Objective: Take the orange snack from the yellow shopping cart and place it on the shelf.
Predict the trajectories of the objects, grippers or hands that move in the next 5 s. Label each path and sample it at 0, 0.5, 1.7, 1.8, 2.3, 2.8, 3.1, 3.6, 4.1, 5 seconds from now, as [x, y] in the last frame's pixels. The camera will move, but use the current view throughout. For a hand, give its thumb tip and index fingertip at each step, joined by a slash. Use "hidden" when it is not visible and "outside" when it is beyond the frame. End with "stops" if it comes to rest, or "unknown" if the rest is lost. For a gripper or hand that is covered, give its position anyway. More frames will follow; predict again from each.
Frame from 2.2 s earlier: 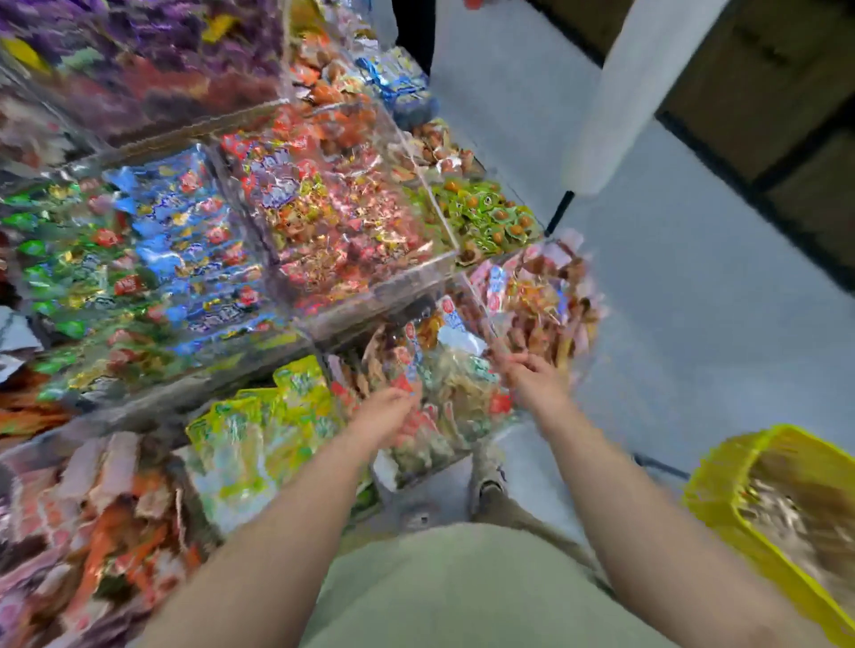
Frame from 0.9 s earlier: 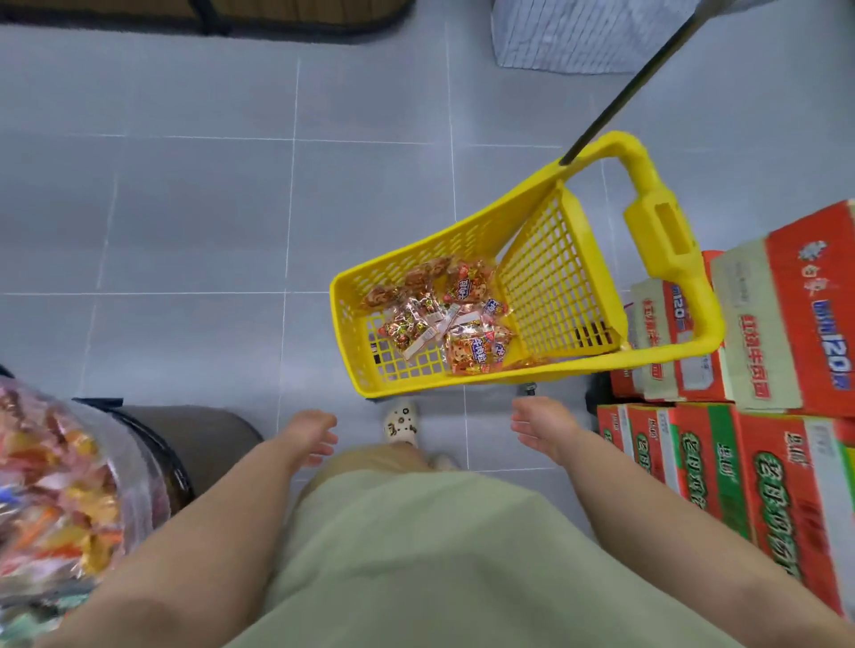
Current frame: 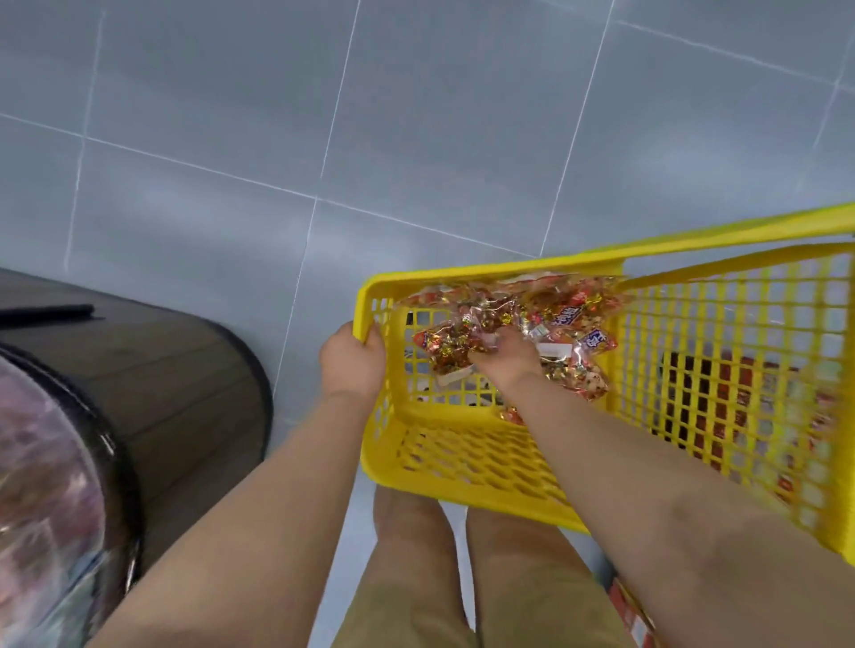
orange beef snack packet: [452, 347] [480, 375] [477, 391] [475, 388] [416, 411] outside outside outside outside outside
orange beef snack packet: [568, 307] [568, 307] [564, 330] [576, 338] [606, 378] outside outside outside hidden outside
left hand: [370, 321]/[371, 342] [379, 326]/[359, 314] [477, 377]/[464, 362] [473, 375]/[463, 363] [409, 397]/[397, 384] outside outside outside outside outside
right hand: [470, 353]/[492, 335] [485, 377]/[491, 372] [592, 314]/[596, 315] [616, 322]/[627, 330] [659, 307]/[665, 317] [101, 627]/outside outside outside outside outside

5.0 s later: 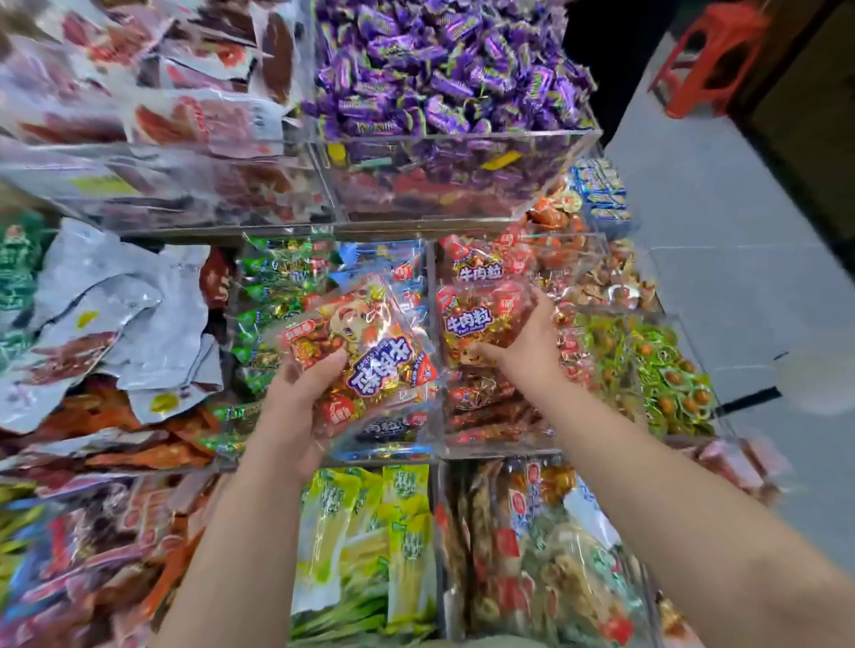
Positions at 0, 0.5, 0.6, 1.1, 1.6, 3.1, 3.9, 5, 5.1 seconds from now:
orange beef snack packet: [358, 358] [385, 352] [384, 352] [402, 351] [478, 349] [439, 325] [494, 389] [485, 359] [483, 361]
orange beef snack packet: [481, 323] [475, 308] [477, 302] [483, 319] [492, 298] stops
left hand: [340, 361]/[340, 341] [382, 363]/[365, 340] [379, 362]/[366, 337] [397, 352]/[379, 330] [496, 334]/[420, 316] [380, 313]/[409, 303] [464, 355]/[464, 339] [449, 368]/[403, 309] [451, 367]/[403, 309]
right hand: [468, 339]/[529, 285] [465, 322]/[513, 265] [468, 320]/[506, 259] [482, 339]/[538, 267] [506, 391]/[510, 344] [527, 330]/[490, 344] [524, 412]/[533, 343] [489, 373]/[511, 330] [486, 376]/[510, 336]

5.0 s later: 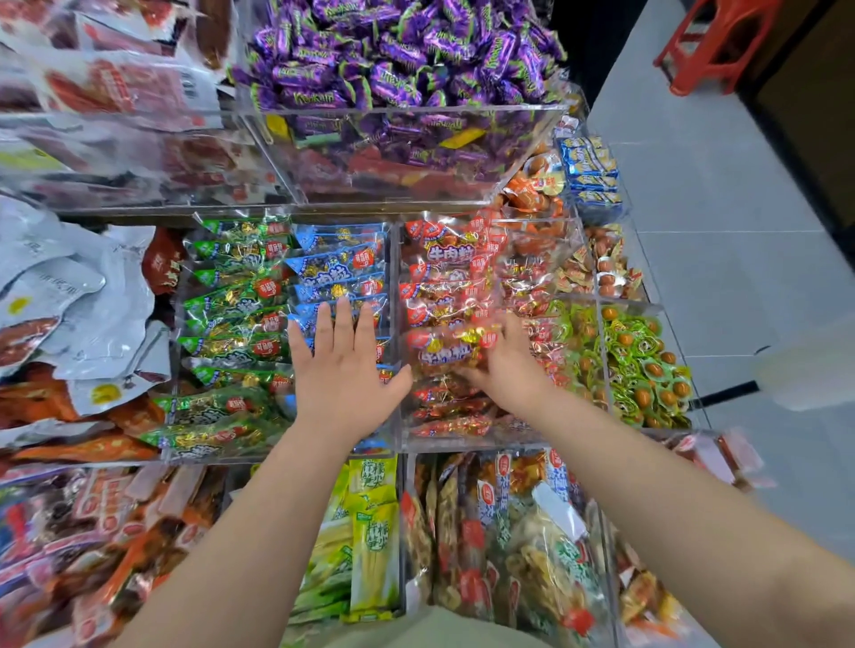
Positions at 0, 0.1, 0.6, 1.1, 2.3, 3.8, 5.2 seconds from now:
orange beef snack packet: [449, 350] [448, 352] [449, 326] [447, 338] stops
left hand: [409, 360]/[363, 297] [411, 359]/[363, 297] [431, 325]/[405, 266] [431, 333]/[389, 263] outside outside outside
right hand: [455, 364]/[480, 320] [451, 367]/[479, 326] [479, 237]/[502, 232] [503, 269]/[501, 265] outside outside outside

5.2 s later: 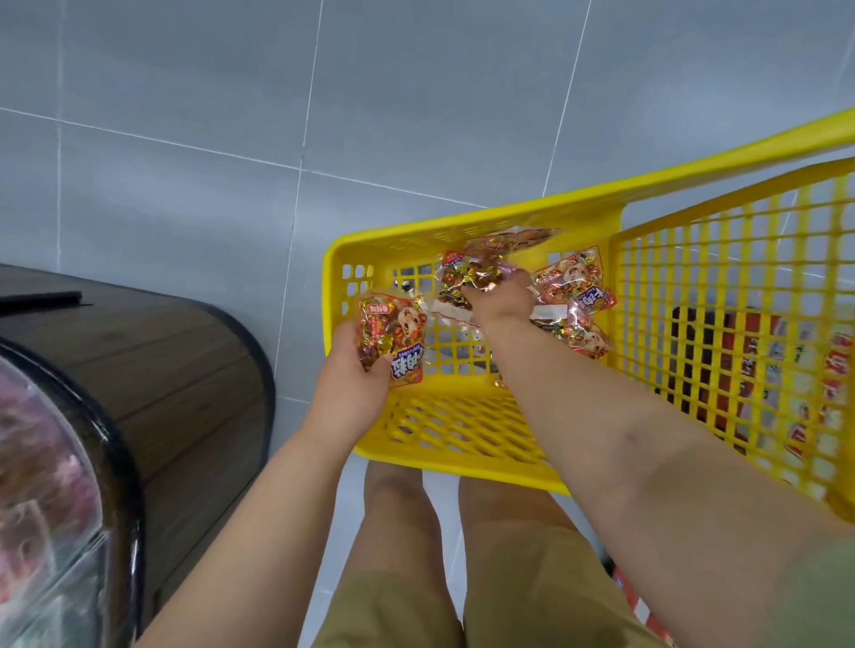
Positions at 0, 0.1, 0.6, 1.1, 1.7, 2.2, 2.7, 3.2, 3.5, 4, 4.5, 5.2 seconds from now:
orange beef snack packet: [393, 337] [391, 338] [414, 317] [394, 321] [288, 372] outside outside outside outside outside outside outside
orange beef snack packet: [468, 283] [473, 284] [448, 374] [423, 373] [341, 408] outside outside outside outside outside outside outside
orange beef snack packet: hidden hidden [494, 287] [489, 286] [450, 351] outside outside outside outside outside outside outside
left hand: [387, 349]/[373, 317] [384, 348]/[371, 303] [411, 329]/[421, 320] [427, 370]/[391, 326] [335, 415]/[297, 384] outside outside outside outside outside outside outside
right hand: [463, 282]/[507, 280] [463, 283]/[501, 276] [462, 382]/[465, 358] [489, 296]/[523, 264] [448, 362]/[471, 316] outside outside outside outside outside outside outside

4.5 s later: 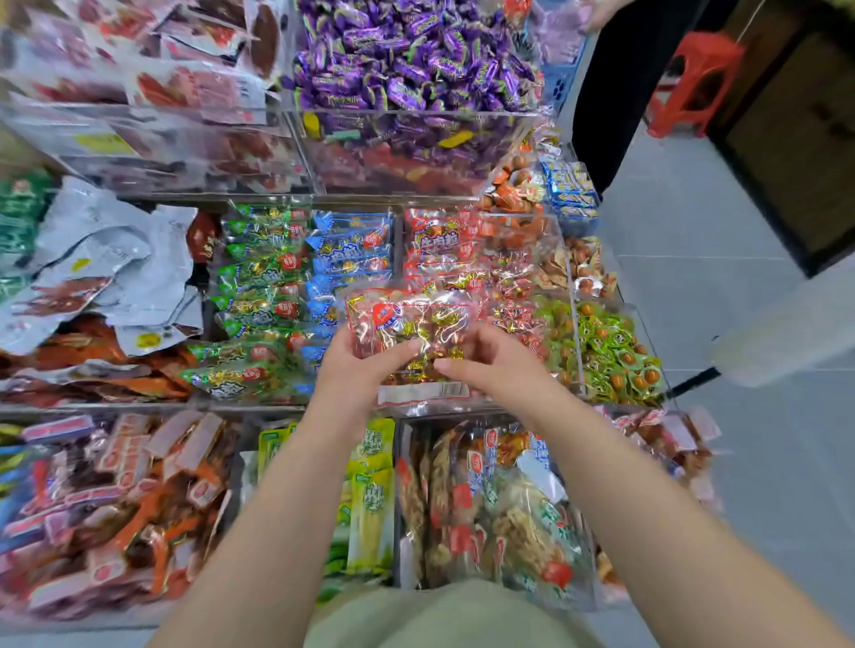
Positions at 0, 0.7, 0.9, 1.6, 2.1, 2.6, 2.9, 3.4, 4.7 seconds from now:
orange beef snack packet: [394, 314] [334, 332] [327, 334] [480, 334] [511, 282] [504, 235] [507, 236] [513, 235] hidden
orange beef snack packet: [417, 345] [445, 343] [449, 344] [448, 353] [446, 360] [446, 360] [446, 360] [446, 360] hidden
left hand: [421, 343]/[394, 319] [322, 322]/[319, 314] [311, 325]/[311, 315] [451, 291]/[453, 302] [473, 311]/[460, 314] [432, 295]/[395, 258] [432, 296]/[393, 257] [421, 289]/[393, 260] outside
right hand: [436, 355]/[452, 352] [429, 356]/[452, 325] [433, 358]/[493, 311] [484, 308]/[505, 268] [515, 282]/[524, 279] [521, 234]/[503, 213] [514, 231]/[523, 206] [544, 244]/[541, 233] outside

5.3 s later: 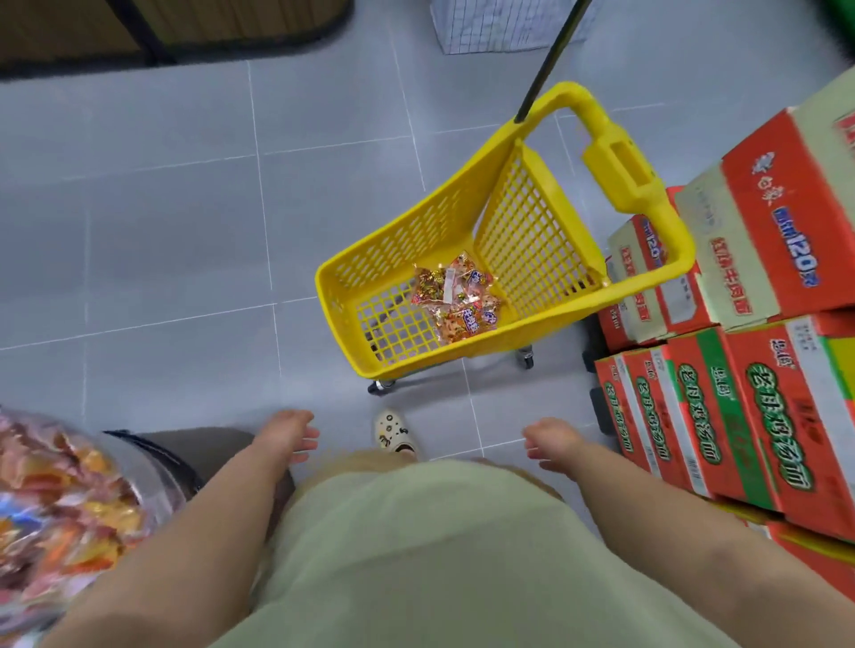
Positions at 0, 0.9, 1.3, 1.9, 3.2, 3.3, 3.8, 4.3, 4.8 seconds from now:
orange beef snack packet: [461, 322] [454, 322] [441, 309] [380, 323] [376, 308] [376, 309] [339, 312] [101, 579] outside
orange beef snack packet: [432, 286] [432, 286] [432, 286] [432, 285] [398, 327] [398, 326] [374, 320] [180, 543] outside
orange beef snack packet: hidden hidden hidden [446, 313] [444, 318] [443, 318] [403, 257] [178, 491] outside
left hand: [311, 418]/[314, 423] [336, 323]/[338, 337] [344, 297]/[324, 303] [380, 309]/[371, 308] [392, 307]/[372, 307] [392, 308]/[373, 307] [361, 300]/[353, 296] [142, 546]/[115, 548] outside
right hand: [528, 438]/[527, 438] [467, 317]/[461, 303] [445, 308]/[447, 300] [431, 280]/[455, 286] [443, 317]/[472, 305] [441, 318]/[455, 318] [413, 263]/[404, 246] [190, 475]/[184, 485] outside

